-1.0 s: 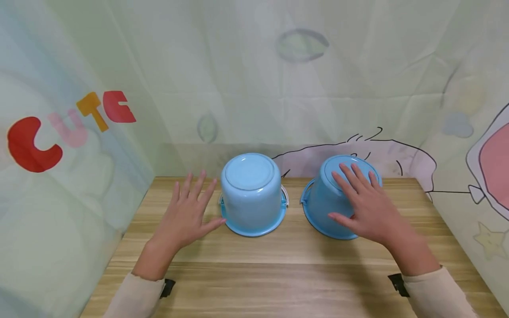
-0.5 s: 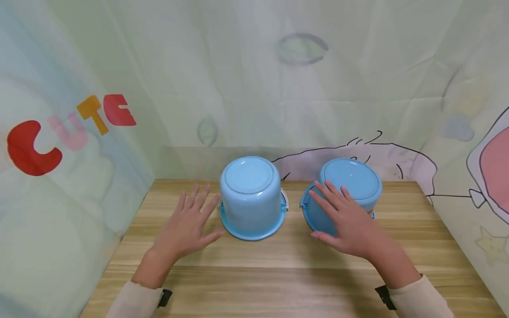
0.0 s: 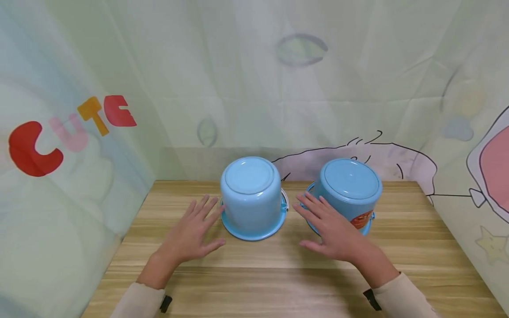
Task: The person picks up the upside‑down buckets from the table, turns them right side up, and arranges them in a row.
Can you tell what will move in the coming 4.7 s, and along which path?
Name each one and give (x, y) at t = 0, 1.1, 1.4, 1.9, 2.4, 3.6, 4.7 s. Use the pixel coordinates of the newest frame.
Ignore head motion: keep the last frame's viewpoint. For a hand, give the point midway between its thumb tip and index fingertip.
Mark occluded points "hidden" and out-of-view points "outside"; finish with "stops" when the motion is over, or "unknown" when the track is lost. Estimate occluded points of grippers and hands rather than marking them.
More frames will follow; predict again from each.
left hand: (216, 222) (218, 232) stops
right hand: (286, 223) (272, 231) (270, 230) (268, 230) (267, 231) (266, 229) (270, 230)

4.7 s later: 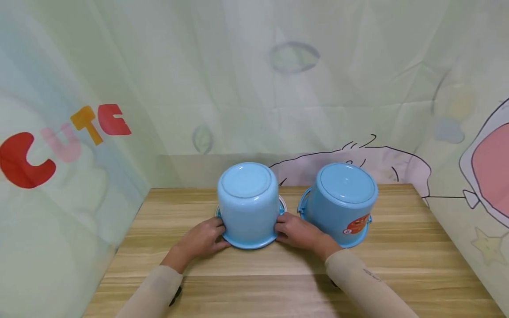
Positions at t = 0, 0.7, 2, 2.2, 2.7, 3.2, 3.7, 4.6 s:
light blue bucket with white handle: (249, 206) (247, 205) (254, 206) (254, 205) (254, 200) (254, 195) (255, 192) (258, 200)
left hand: (218, 239) (213, 236) (211, 236) (210, 235) (211, 231) (212, 228) (212, 223) (216, 215)
right hand: (267, 236) (270, 234) (279, 235) (279, 233) (280, 229) (277, 224) (279, 223) (286, 213)

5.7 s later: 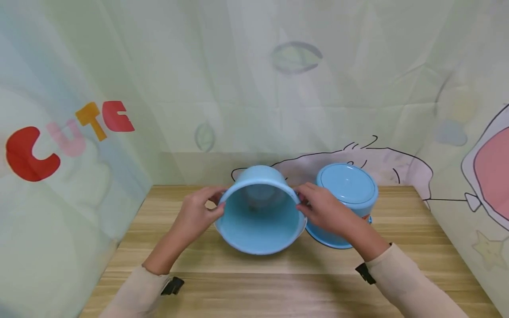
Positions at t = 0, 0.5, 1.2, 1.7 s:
left hand: (217, 197) (217, 189) (218, 179) (217, 177)
right hand: (283, 201) (280, 193) (276, 178) (274, 174)

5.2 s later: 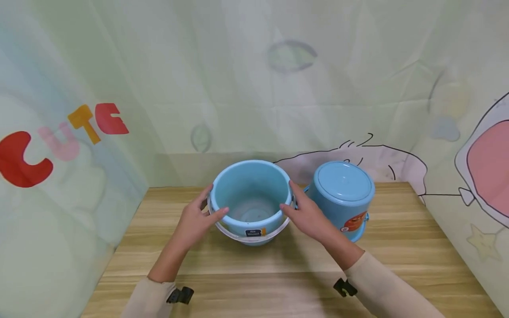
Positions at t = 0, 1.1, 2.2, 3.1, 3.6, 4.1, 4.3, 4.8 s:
light blue bucket with white handle: (251, 202) (251, 192) stops
left hand: (212, 195) (212, 183) (211, 179) (220, 176) (245, 186) (265, 200) (272, 206) (291, 225)

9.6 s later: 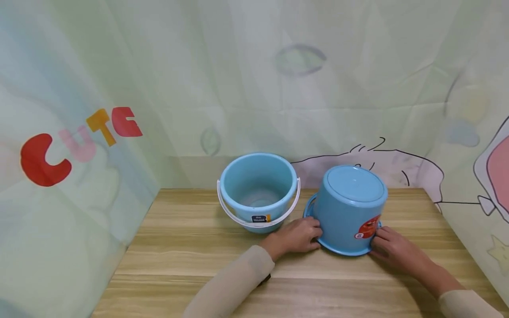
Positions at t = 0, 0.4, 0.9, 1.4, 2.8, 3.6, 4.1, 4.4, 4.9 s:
blue bucket with red sticker: (349, 210) (350, 210) (349, 209) (347, 209) (347, 204) (349, 217) (349, 225) (350, 234) (350, 236)
left hand: (306, 242) (307, 240) (305, 239) (305, 238) (311, 235) (315, 234) (315, 233) (316, 230) (313, 225)
right hand: (358, 248) (363, 249) (363, 250) (365, 249) (372, 246) (378, 247) (375, 243) (376, 237) (376, 234)

